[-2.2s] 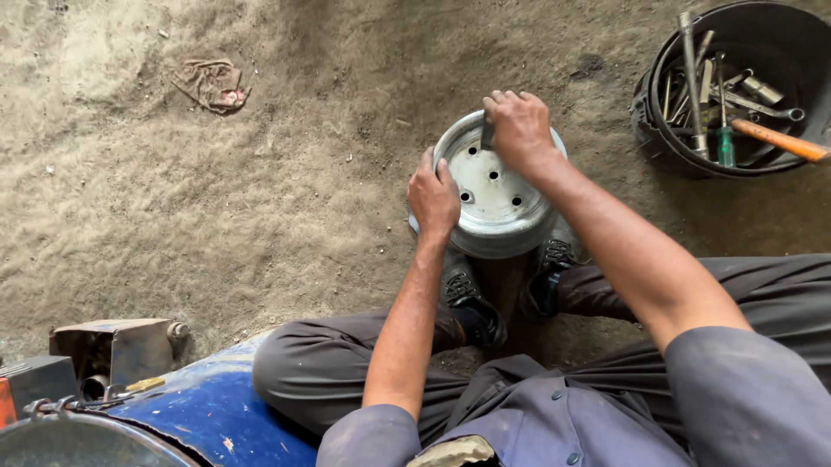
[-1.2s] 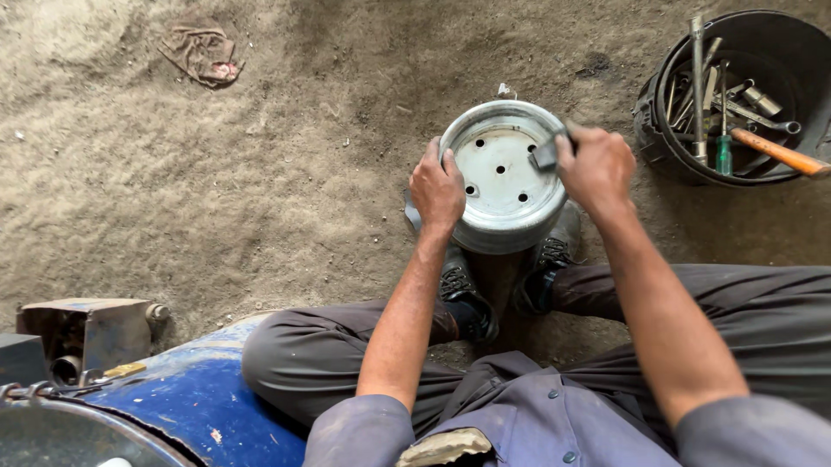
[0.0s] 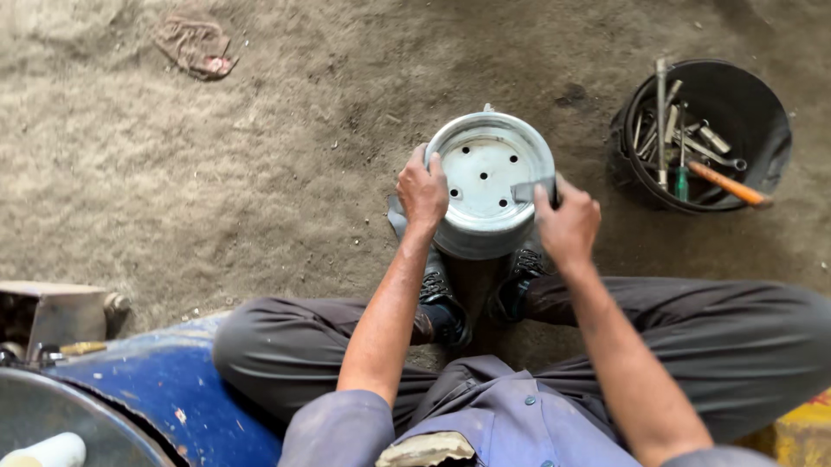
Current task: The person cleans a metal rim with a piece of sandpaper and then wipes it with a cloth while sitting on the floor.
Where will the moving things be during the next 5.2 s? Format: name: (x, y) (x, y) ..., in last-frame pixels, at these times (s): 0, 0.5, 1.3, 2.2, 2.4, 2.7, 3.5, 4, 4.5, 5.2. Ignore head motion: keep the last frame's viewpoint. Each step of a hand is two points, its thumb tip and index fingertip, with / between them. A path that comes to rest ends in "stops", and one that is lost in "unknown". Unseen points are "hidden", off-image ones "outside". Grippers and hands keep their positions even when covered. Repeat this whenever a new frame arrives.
dark grey sandpaper strip: (532, 191) (525, 176) (469, 218) (487, 223) (516, 183) (529, 185) (503, 203) (487, 215) (534, 164) (528, 193)
left hand: (433, 154)/(428, 146) (423, 167)/(416, 156) (416, 166)/(421, 151) (440, 174)/(427, 156) stops
right hand: (535, 185)/(545, 169) (528, 170)/(546, 143) (469, 229)/(462, 209) (488, 230)/(488, 215) (512, 179)/(516, 178) (515, 191)/(536, 200) (516, 190)/(520, 193) (502, 210)/(505, 214) (538, 158)/(549, 161) (515, 208)/(508, 205)

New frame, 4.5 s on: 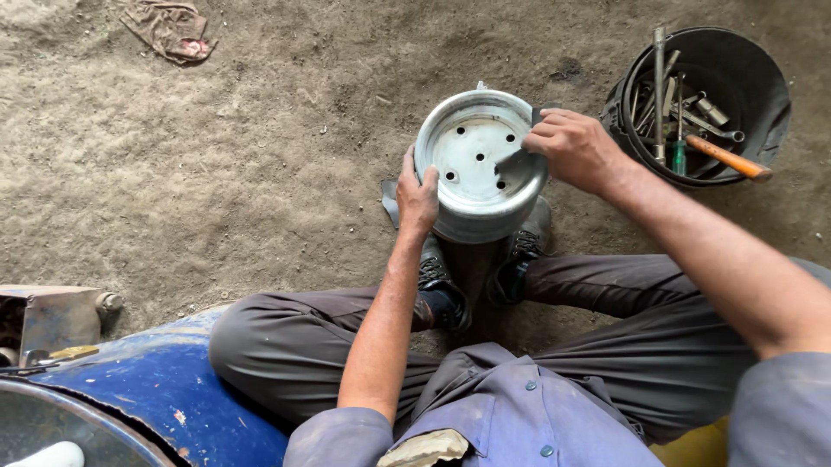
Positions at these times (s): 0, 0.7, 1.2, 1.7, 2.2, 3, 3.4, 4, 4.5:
dark grey sandpaper strip: (522, 153) (516, 182) (517, 185) (501, 192) (453, 148) (481, 112) (495, 114) (492, 124) (484, 180)
left hand: (432, 167)/(416, 142) (428, 166)/(411, 141) (427, 169)/(410, 145) (428, 168)/(408, 145) (434, 168)/(411, 155) (473, 190)/(461, 185) (485, 195)/(473, 192) (489, 192)/(480, 189) (444, 183)/(422, 170)
right hand: (526, 148)/(537, 150) (503, 197)/(497, 194) (493, 210)/(477, 205) (488, 202)/(483, 203) (463, 152)/(459, 144) (481, 106)/(485, 93) (493, 112)/(501, 94) (491, 125)/(505, 120) (492, 189)/(499, 182)

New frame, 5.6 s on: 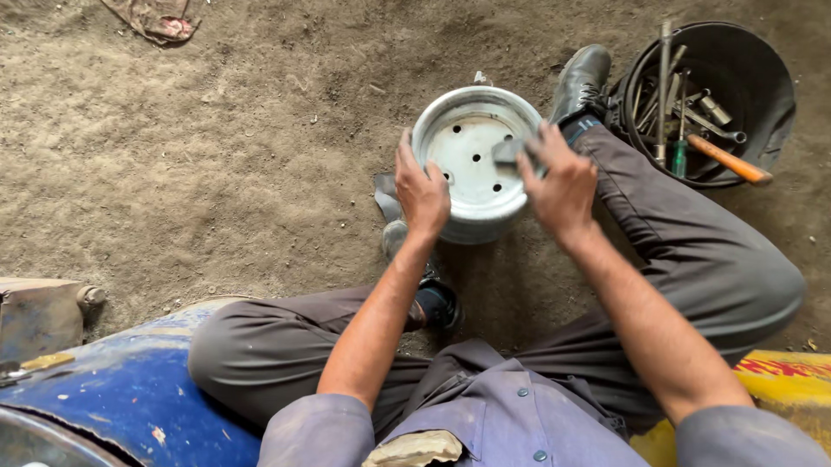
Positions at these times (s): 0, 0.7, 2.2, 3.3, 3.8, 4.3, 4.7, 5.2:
dark grey sandpaper strip: (512, 152) (426, 138) (521, 129) (526, 143) (523, 138) (514, 126) (516, 138) (521, 169)
left hand: (429, 163)/(404, 128) (430, 156)/(410, 123) (426, 159)/(406, 123) (423, 160)/(405, 124) (423, 159)/(407, 121) (427, 159)/(410, 121) (437, 160)/(429, 127) (440, 165)/(428, 130)
right hand: (519, 153)/(527, 131) (443, 139)/(413, 110) (515, 120)/(529, 113) (527, 136)/(535, 136) (520, 131)/(531, 117) (517, 120)/(529, 102) (517, 132)/(539, 102) (525, 171)/(552, 143)

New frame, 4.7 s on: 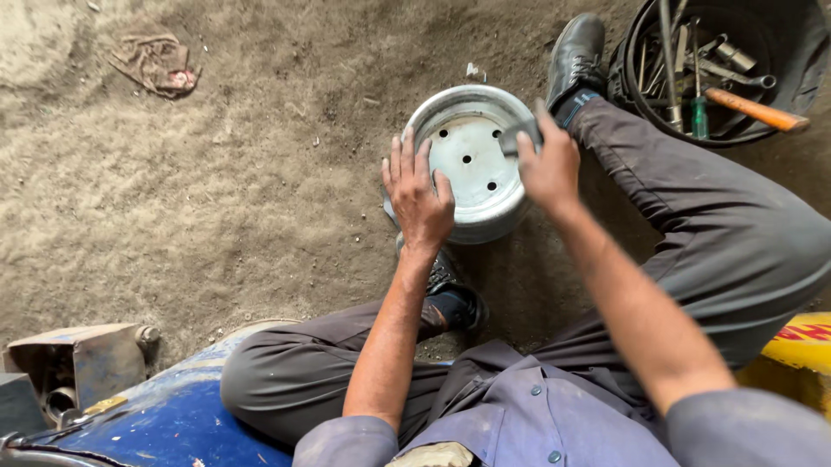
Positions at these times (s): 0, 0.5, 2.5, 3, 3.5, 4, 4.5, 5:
dark grey sandpaper strip: (518, 139) (526, 171) (535, 173) (529, 168) (517, 177) (467, 142) (494, 174) (491, 117)
left hand: (437, 173)/(425, 140) (441, 176)/(425, 142) (539, 183)/(526, 162) (528, 181)/(525, 158) (510, 195)/(511, 173) (466, 167)/(461, 159) (465, 187)/(469, 186) (465, 135)/(469, 135)
right hand: (518, 133)/(540, 96) (530, 175)/(558, 139) unknown

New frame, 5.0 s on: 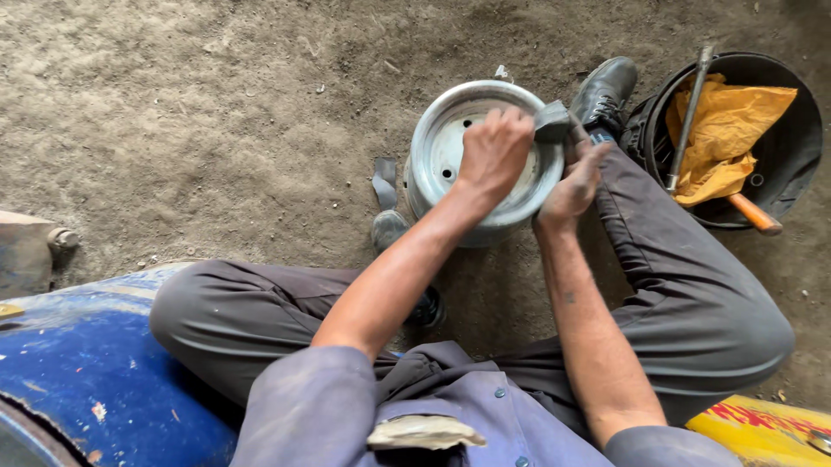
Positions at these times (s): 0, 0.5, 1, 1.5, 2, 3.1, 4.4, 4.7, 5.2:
dark grey sandpaper strip: (548, 125) (544, 173) (533, 98) (516, 74) (583, 139) (481, 137) (429, 152) (541, 249) (485, 182)
left hand: (515, 135)/(519, 137) (511, 187)/(512, 187) (518, 120)/(517, 128) (528, 106)/(522, 114) (548, 163)/(556, 154) (459, 127)/(458, 132) (437, 153)/(436, 146) (487, 247)/(503, 240) (442, 173)/(455, 163)
right hand: (604, 146)/(565, 118) (579, 140)/(557, 123) (567, 141)/(553, 124) (570, 142)/(554, 125) (562, 149)/(554, 130) (544, 154)/(557, 125) stops

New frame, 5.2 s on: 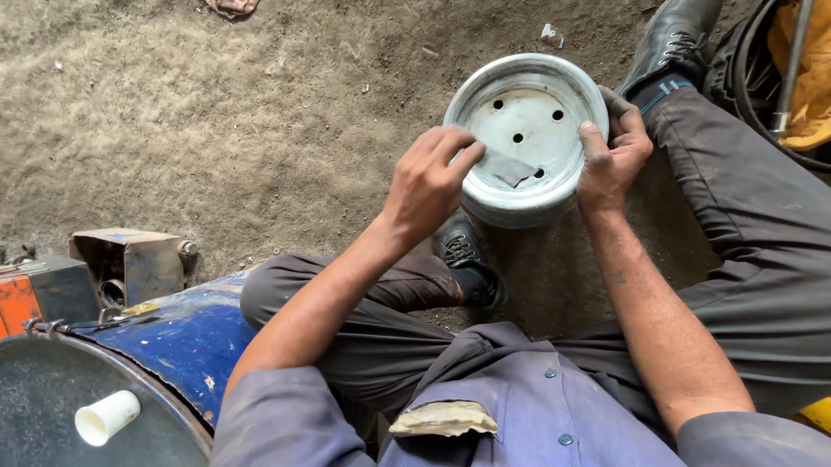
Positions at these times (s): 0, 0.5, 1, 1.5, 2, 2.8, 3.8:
dark grey sandpaper strip: (504, 167) (513, 140) (532, 95) (552, 101) (571, 181) (444, 157) (409, 149)
yellow cloth: (804, 75) (804, 75) (804, 75) (804, 75) (804, 75) outside (437, 113)
left hand: (458, 163)/(469, 152) (504, 152)/(507, 151) (502, 119)/(505, 124) (514, 112)/(515, 119) (533, 191)/(554, 183) (445, 171)/(456, 172) (406, 153)/(419, 133)
right hand: (589, 126)/(602, 93) (587, 125)/(599, 94) (595, 117)/(598, 94) (601, 116)/(599, 97) (631, 106)/(622, 100) outside (507, 121)/(540, 67)

